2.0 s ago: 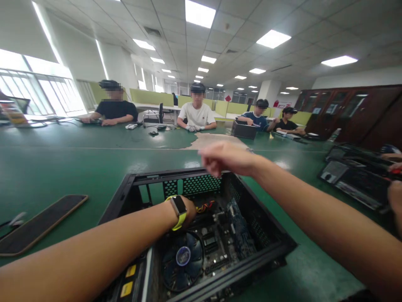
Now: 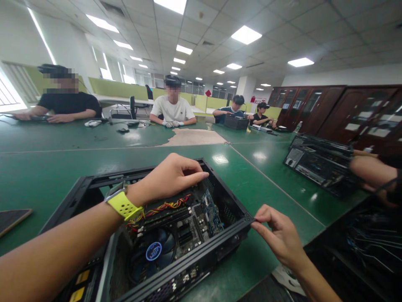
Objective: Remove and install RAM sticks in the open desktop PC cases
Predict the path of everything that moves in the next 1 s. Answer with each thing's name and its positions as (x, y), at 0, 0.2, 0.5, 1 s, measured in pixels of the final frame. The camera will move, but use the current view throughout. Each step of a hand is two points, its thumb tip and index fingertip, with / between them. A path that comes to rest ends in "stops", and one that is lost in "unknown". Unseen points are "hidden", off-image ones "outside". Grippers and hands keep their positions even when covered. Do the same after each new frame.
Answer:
left hand: (208, 176)/(201, 185) (205, 172)/(198, 179) (170, 153)/(166, 156) (118, 180)/(121, 171)

